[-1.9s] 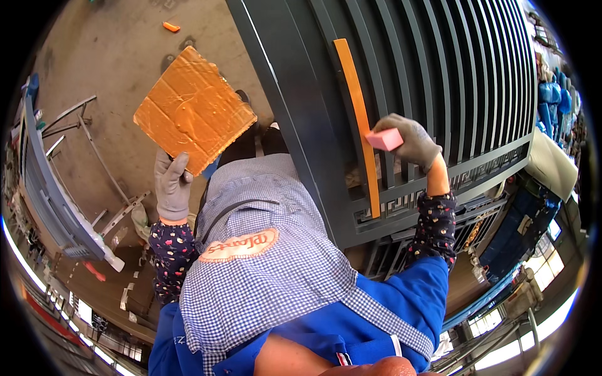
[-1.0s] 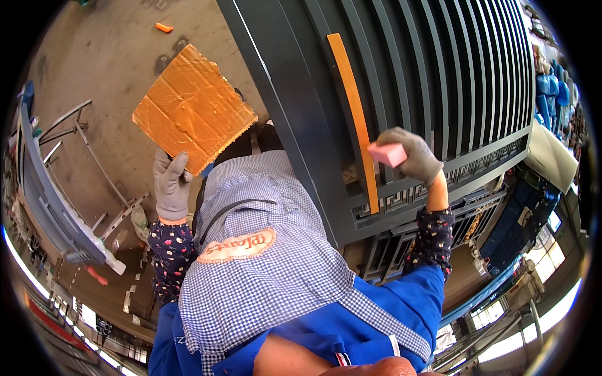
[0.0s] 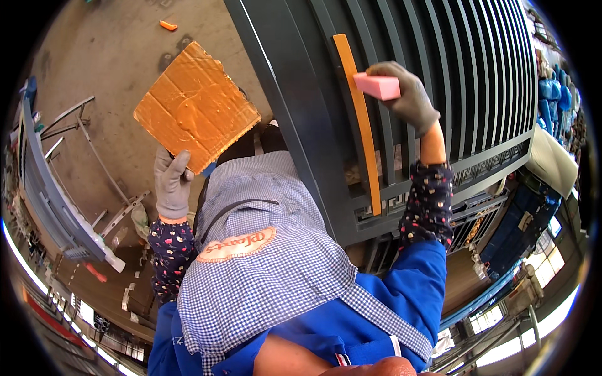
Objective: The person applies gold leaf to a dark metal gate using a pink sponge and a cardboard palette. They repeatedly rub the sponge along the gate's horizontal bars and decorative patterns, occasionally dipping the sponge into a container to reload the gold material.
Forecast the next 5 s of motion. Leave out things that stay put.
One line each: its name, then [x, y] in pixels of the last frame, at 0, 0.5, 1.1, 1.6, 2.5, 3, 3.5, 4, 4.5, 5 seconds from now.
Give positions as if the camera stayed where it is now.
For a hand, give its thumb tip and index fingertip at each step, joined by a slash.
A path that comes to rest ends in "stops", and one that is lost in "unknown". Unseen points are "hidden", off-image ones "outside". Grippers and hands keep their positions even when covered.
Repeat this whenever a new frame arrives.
gold-coated cardboard palette: [197, 108] [198, 110] [196, 109] [201, 108] [240, 96] [246, 102] [246, 101] [233, 103] stops
pink sponge: [377, 86] [385, 134] [380, 88] [382, 99] [287, 121] [265, 138] [350, 126] [373, 72] [376, 89] [409, 76]
left hand: [184, 153]/[179, 131] [186, 154]/[180, 132] [185, 153]/[179, 132] [187, 151]/[185, 134] [224, 134]/[229, 110] [230, 139]/[237, 118] [227, 139]/[231, 117] [218, 141]/[219, 122] stops
right hand: [380, 89]/[371, 73] [389, 138]/[379, 124] [382, 96]/[372, 79] [383, 95]/[371, 80] [278, 135]/[280, 106] [268, 151]/[260, 119] [341, 134]/[344, 107] [370, 79]/[366, 61] [375, 91]/[367, 75] [415, 81]/[404, 70]

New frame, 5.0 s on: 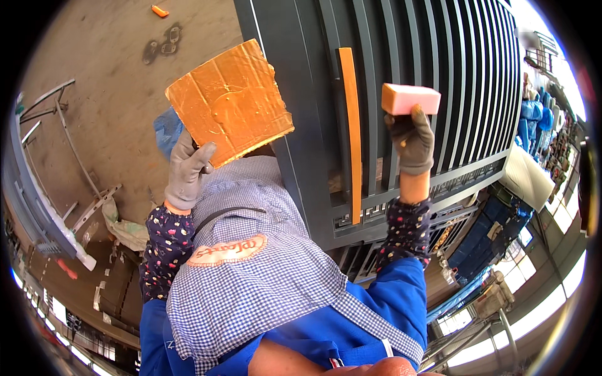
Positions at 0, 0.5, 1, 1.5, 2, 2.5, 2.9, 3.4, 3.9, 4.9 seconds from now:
gold-coated cardboard palette: [230, 103] [238, 92] [292, 70] [231, 107] [272, 84] [268, 70] [268, 74] [269, 77] [268, 71] [269, 71]
pink sponge: [410, 100] [393, 152] [329, 212] [239, 227] [248, 222] [240, 221] [223, 209] [239, 224] [247, 237] [242, 231]
left hand: [211, 145]/[211, 121] [210, 136]/[211, 113] [215, 118]/[232, 84] [160, 128]/[191, 91] [212, 78]/[243, 53] [214, 59]/[240, 45] [217, 62]/[241, 48] [221, 67]/[247, 51] [215, 59]/[245, 44] [219, 60]/[246, 44]
right hand: [415, 106]/[406, 93] [409, 162]/[394, 143] [310, 210]/[324, 206] [230, 217]/[246, 223] [242, 208]/[252, 219] [235, 206]/[246, 218] [220, 197]/[238, 214] [235, 209]/[248, 223] [241, 221]/[253, 231] [236, 218]/[247, 228]

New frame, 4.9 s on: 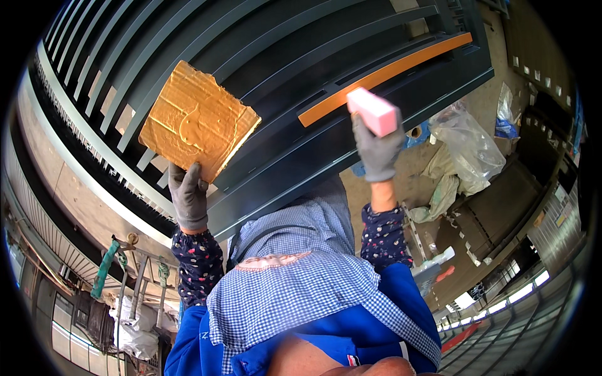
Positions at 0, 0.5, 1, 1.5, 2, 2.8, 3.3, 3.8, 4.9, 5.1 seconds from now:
gold-coated cardboard palette: [198, 121] [198, 121] [197, 121] [196, 122] [196, 120] [194, 121] [194, 121] [193, 123] [194, 153] [219, 178]
pink sponge: [372, 111] [394, 99] [381, 110] [370, 118] [378, 111] [342, 131] [360, 116] [361, 115] [367, 140] [389, 107]
left hand: [193, 163]/[185, 146] [193, 164]/[184, 147] [192, 162]/[183, 146] [191, 165]/[184, 146] [191, 161]/[183, 145] [189, 162]/[183, 146] [189, 164]/[182, 146] [188, 165]/[182, 149] [208, 189]/[196, 176] [244, 207]/[229, 199]
right hand: [352, 117]/[368, 104] [373, 104]/[388, 98] [361, 116]/[375, 105] [358, 120]/[371, 109] [360, 116]/[375, 104] [326, 137]/[341, 119] [342, 121]/[357, 107] [341, 121]/[356, 106] [369, 145]/[358, 127] [394, 111]/[377, 96]

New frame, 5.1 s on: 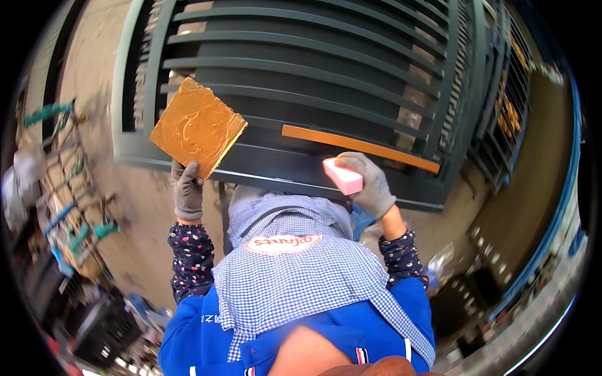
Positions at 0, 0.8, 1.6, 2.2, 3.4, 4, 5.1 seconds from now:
gold-coated cardboard palette: [198, 128] [258, 252] [305, 284] [297, 275] [306, 276] stops
pink sponge: [342, 176] [337, 104] [315, 107] [351, 118] [390, 127] [323, 114] [376, 150]
left hand: [194, 162]/[189, 148] [274, 269]/[267, 264] [327, 294]/[321, 293] [319, 289]/[311, 285] [326, 290]/[318, 285] [326, 290]/[317, 285] [322, 289]/[313, 284]
right hand: [344, 181]/[340, 162] [340, 114]/[325, 103] [325, 112]/[306, 106] [357, 123]/[343, 119] [393, 130]/[377, 127] [330, 119]/[315, 114] [383, 150]/[367, 151]

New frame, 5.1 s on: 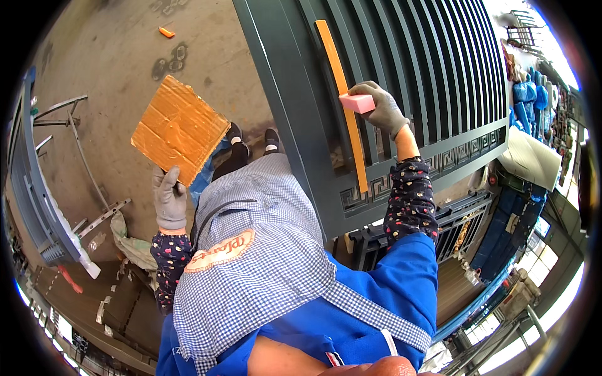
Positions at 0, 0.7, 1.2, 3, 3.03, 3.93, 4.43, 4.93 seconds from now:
gold-coated cardboard palette: [180, 131] [181, 128] [181, 126] [208, 164] [208, 164] [169, 156] [126, 144] [96, 157]
pink sponge: [357, 102] [358, 202] [348, 186] [216, 162] [217, 165] [179, 162] [123, 138] [97, 155]
left hand: [174, 170]/[171, 156] [171, 166]/[169, 150] [169, 162]/[167, 146] [203, 191]/[208, 173] [203, 190]/[208, 173] [179, 176]/[175, 166] [136, 161]/[137, 152] [102, 168]/[106, 161]
right hand: [360, 110]/[352, 95] [359, 205]/[353, 193] [353, 192]/[345, 177] [216, 170]/[212, 156] [218, 172]/[213, 158] [182, 168]/[173, 160] [127, 143]/[118, 137] [101, 157]/[93, 156]

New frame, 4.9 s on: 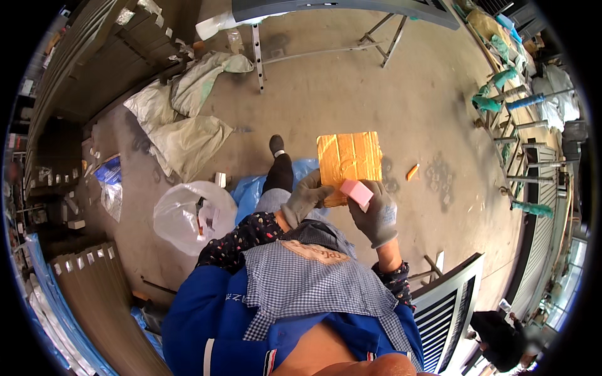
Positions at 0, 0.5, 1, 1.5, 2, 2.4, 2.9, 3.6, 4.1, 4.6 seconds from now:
gold-coated cardboard palette: [350, 166] [296, 52] [278, 14] outside outside outside stops
pink sponge: [357, 193] [314, 46] [281, 13] outside outside outside outside outside outside outside
left hand: [335, 187]/[337, 175] [283, 65]/[288, 63] [268, 24]/[272, 25] outside outside outside outside outside outside outside
right hand: [351, 198]/[358, 185] [307, 52]/[312, 41] [280, 16]/[281, 8] outside outside outside outside outside outside outside

